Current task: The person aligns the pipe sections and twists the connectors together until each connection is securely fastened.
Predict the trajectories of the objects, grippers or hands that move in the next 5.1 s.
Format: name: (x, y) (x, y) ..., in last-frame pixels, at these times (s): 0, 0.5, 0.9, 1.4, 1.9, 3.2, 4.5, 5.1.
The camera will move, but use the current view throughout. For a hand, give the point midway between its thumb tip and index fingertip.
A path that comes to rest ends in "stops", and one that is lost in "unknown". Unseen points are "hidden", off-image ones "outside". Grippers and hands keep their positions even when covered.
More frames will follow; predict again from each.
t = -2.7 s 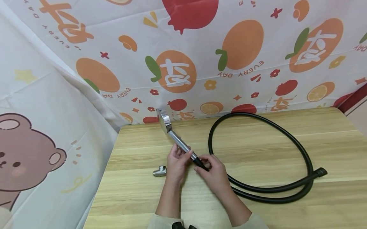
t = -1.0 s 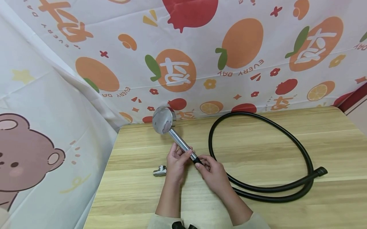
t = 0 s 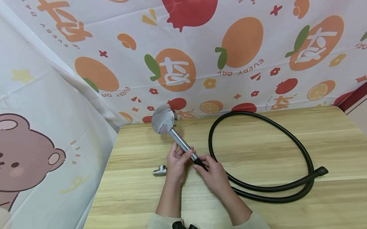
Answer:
chrome handheld shower head: (170, 129) (169, 129) (169, 129) (169, 129) (170, 129) (170, 130) (175, 133) (175, 135)

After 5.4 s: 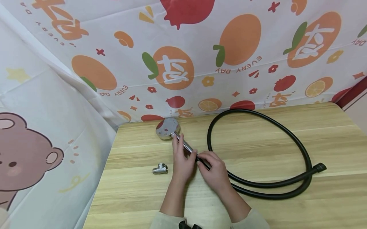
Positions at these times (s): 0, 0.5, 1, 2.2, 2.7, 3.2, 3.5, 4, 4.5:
left hand: (179, 142) (179, 142) (180, 142) (182, 141) (183, 141) (185, 142) (185, 143) (185, 146) (180, 152)
right hand: (187, 160) (186, 157) (187, 157) (199, 159) (227, 162) (268, 161) (287, 161) (300, 162) (305, 163)

